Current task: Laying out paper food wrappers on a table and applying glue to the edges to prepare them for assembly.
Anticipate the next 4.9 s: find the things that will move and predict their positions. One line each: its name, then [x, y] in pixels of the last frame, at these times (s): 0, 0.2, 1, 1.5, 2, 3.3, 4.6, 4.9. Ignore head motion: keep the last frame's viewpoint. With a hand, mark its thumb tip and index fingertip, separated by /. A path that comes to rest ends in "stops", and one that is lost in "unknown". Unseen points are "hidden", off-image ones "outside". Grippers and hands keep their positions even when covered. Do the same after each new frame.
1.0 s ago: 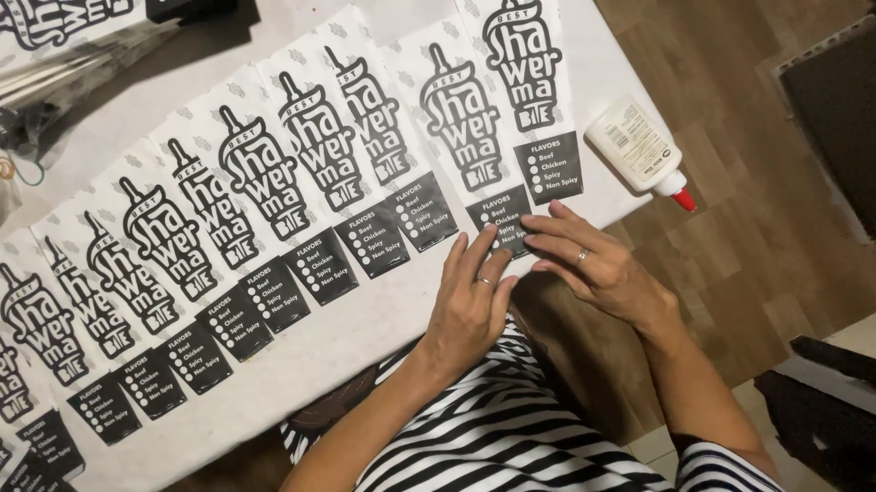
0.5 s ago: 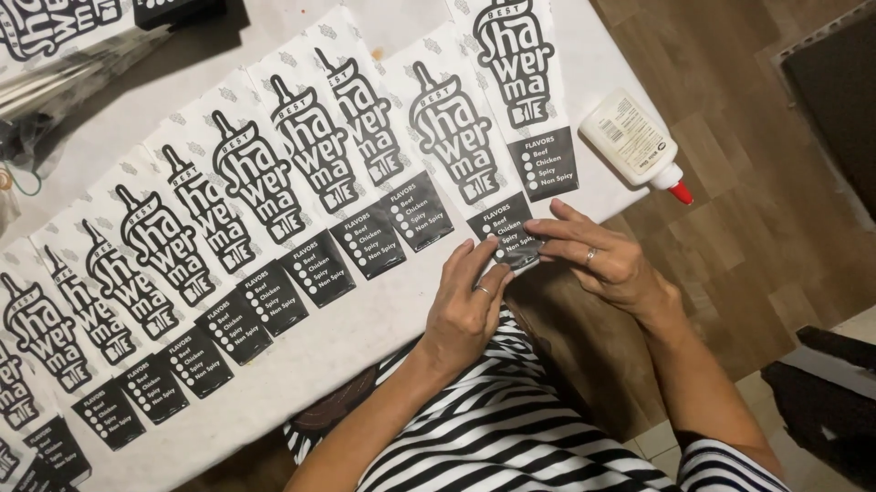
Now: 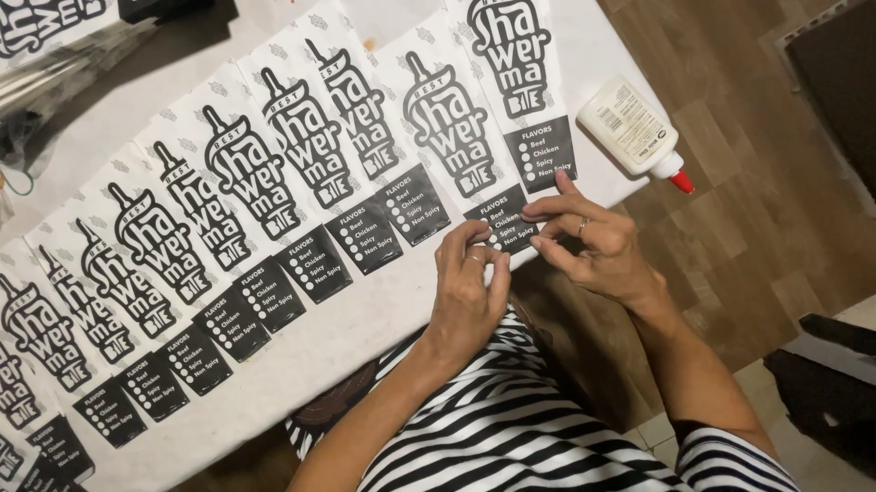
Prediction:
black and white shawarma wrapper: [371, 138] [371, 138] [371, 138] [371, 138] [371, 138] [371, 138] [365, 143] [377, 161]
left hand: [503, 254]/[496, 262] [502, 256]/[493, 265] [504, 255]/[495, 241] [502, 254]/[497, 239] [516, 271]/[534, 251] [516, 276]/[508, 241] [414, 260]/[417, 241] [440, 286]/[429, 259]
right hand: [527, 237]/[540, 243] [518, 240]/[533, 229] [523, 230]/[527, 218] [541, 250]/[529, 249] [560, 283]/[551, 257] [549, 224]/[554, 209] [470, 241]/[453, 223] [447, 260]/[423, 245]

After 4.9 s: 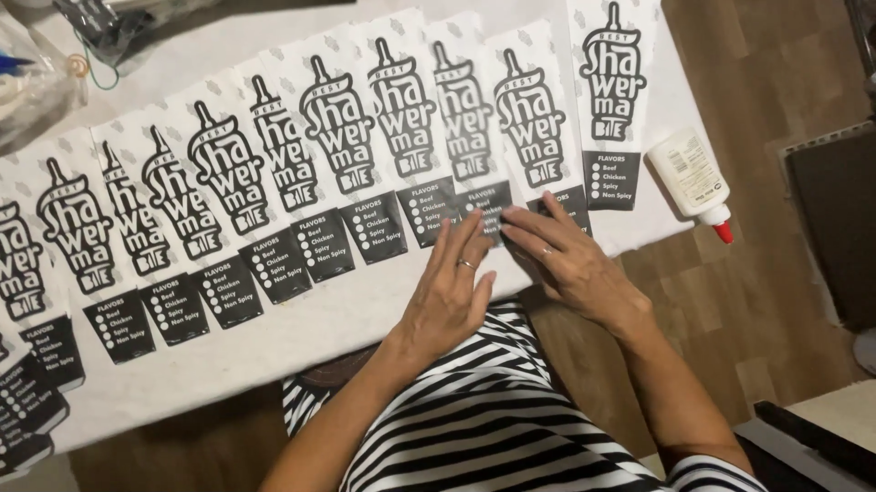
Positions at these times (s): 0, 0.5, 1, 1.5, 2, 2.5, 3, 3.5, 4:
black and white shawarma wrapper: [468, 144] [478, 183] [479, 187] [481, 189] [481, 189] [479, 189] [474, 191] [484, 159] [484, 159]
black and white shawarma wrapper: [411, 139] [411, 139] [411, 139] [411, 139] [411, 139] [411, 139] [411, 139] [453, 185] [444, 198]
left hand: [496, 271]/[494, 243] [498, 293]/[496, 283] [498, 289]/[495, 286] [494, 282]/[489, 289] [486, 281]/[483, 280] [492, 275]/[483, 264] [482, 281]/[474, 269] [476, 312]/[467, 279] [473, 306]/[465, 296]
right hand: [515, 247]/[498, 227] [536, 283]/[521, 270] [540, 289]/[527, 277] [521, 271]/[532, 275] [518, 269]/[526, 256] [520, 264]/[526, 252] [525, 270]/[516, 257] [479, 289]/[473, 260] [496, 291]/[489, 288]

